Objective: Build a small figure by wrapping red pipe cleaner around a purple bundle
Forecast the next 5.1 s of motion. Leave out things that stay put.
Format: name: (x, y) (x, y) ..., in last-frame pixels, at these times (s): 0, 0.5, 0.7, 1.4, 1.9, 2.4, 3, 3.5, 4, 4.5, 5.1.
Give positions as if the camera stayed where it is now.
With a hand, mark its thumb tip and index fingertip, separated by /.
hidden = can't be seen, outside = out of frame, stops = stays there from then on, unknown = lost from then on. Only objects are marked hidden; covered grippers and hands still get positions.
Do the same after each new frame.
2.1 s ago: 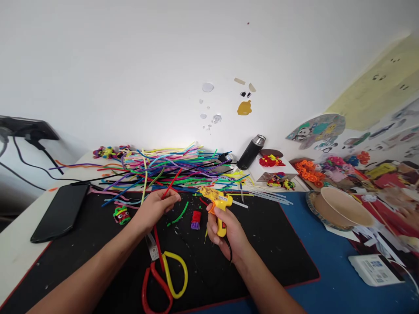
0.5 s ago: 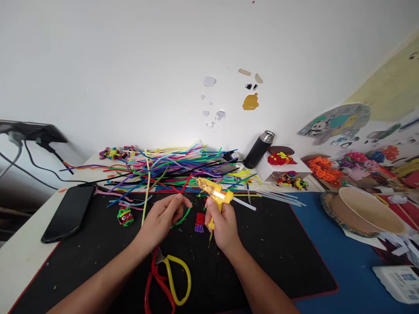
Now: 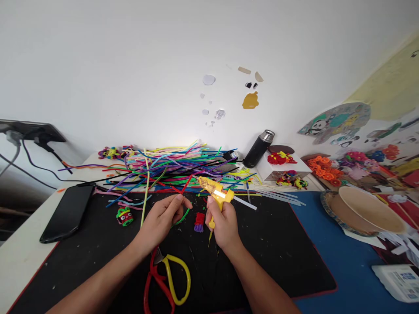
right hand: (210, 196)/(208, 224) (210, 196)/(208, 224) (209, 196)/(209, 225) (208, 196)/(208, 225) (207, 197)/(207, 226) (208, 197)/(208, 226) (205, 199)/(206, 228) (203, 200)/(205, 228) (203, 201)/(205, 229) (201, 201)/(204, 228) (213, 197)/(208, 208)

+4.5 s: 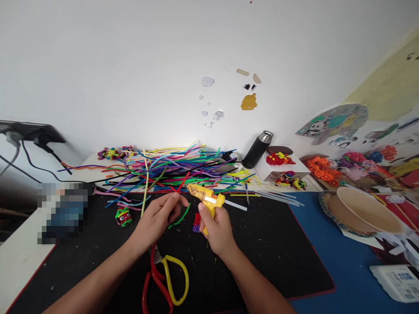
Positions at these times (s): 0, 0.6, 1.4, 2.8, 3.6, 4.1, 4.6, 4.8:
yellow hot glue gun: (209, 200) (220, 198) (263, 216) (263, 224) stops
long red pipe cleaner: (155, 245) (153, 253) (159, 244) (172, 252) (183, 261) (175, 256) (177, 265) (181, 272)
left hand: (183, 192)/(188, 207) (185, 195)/(190, 210) (182, 193)/(189, 209) (196, 214)/(196, 233) (203, 222)/(206, 250) (199, 218)/(204, 233) (200, 228)/(200, 247) (204, 230)/(205, 248)
right hand: (199, 202)/(202, 228) (211, 197)/(206, 209) (259, 209)/(250, 217) (210, 210)/(202, 216) (204, 212)/(198, 216) (210, 206)/(205, 209) (207, 210)/(199, 218) (207, 212)/(201, 220)

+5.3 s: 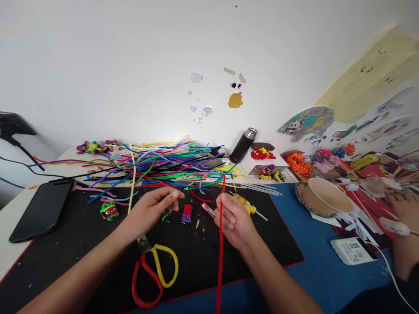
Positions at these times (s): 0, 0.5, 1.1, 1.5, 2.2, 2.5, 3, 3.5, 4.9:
long red pipe cleaner: (221, 250) (211, 259) (222, 251) (224, 256) stops
red and purple pipe cleaner bundle: (187, 214) (187, 214) (183, 209) (180, 208) (182, 209) stops
left hand: (183, 195)/(184, 201) (187, 223)/(193, 204) (181, 216)/(188, 199) (176, 215)/(187, 197) (179, 218)/(191, 199) (183, 222)/(192, 199) (185, 212)/(193, 199) (185, 207)/(192, 198) (186, 207)/(192, 198)
right hand: (221, 194)/(217, 204) (212, 210)/(210, 223) (195, 221)/(201, 234) (188, 223)/(193, 238) (191, 217)/(197, 234) stops

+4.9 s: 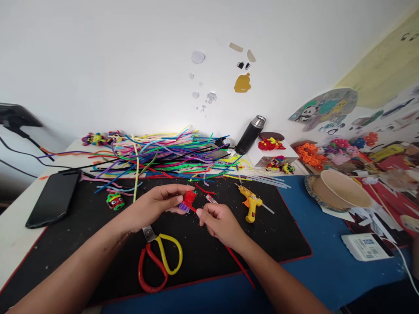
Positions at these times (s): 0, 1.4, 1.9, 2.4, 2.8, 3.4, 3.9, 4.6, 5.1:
long red pipe cleaner: (228, 249) (230, 249) (229, 247) (227, 249) (225, 250) (215, 244) (213, 235) (219, 240) (221, 247)
red and purple pipe cleaner bundle: (187, 201) (189, 201) (192, 203) (195, 204) (196, 203) (188, 191) (189, 190) (192, 194) (194, 197)
left hand: (189, 199)/(195, 190) (190, 203)/(194, 191) (194, 206)/(197, 192) (196, 205)/(198, 194) (197, 205)/(200, 192) (188, 192)/(191, 180) (190, 190)/(192, 181) (194, 196)/(194, 183) (196, 200)/(197, 184)
right hand: (195, 210)/(202, 225) (196, 207)/(199, 220) (192, 208)/(200, 217) (196, 206)/(203, 215) (198, 205)/(202, 211) (191, 192)/(192, 197) (192, 191)/(189, 194) (195, 195)/(189, 195) (198, 198)/(191, 196)

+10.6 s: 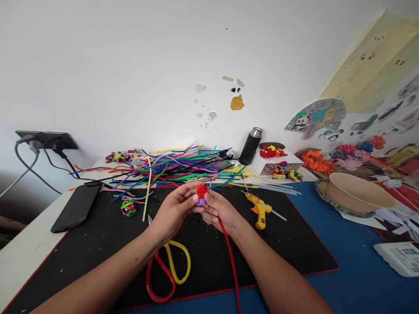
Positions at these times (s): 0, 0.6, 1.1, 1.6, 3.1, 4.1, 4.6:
left hand: (202, 196)/(202, 185) (202, 196)/(202, 185) (202, 196)/(201, 184) (202, 197)/(201, 185) (201, 196)/(202, 185) (195, 187)/(202, 183) (202, 199)/(205, 186)

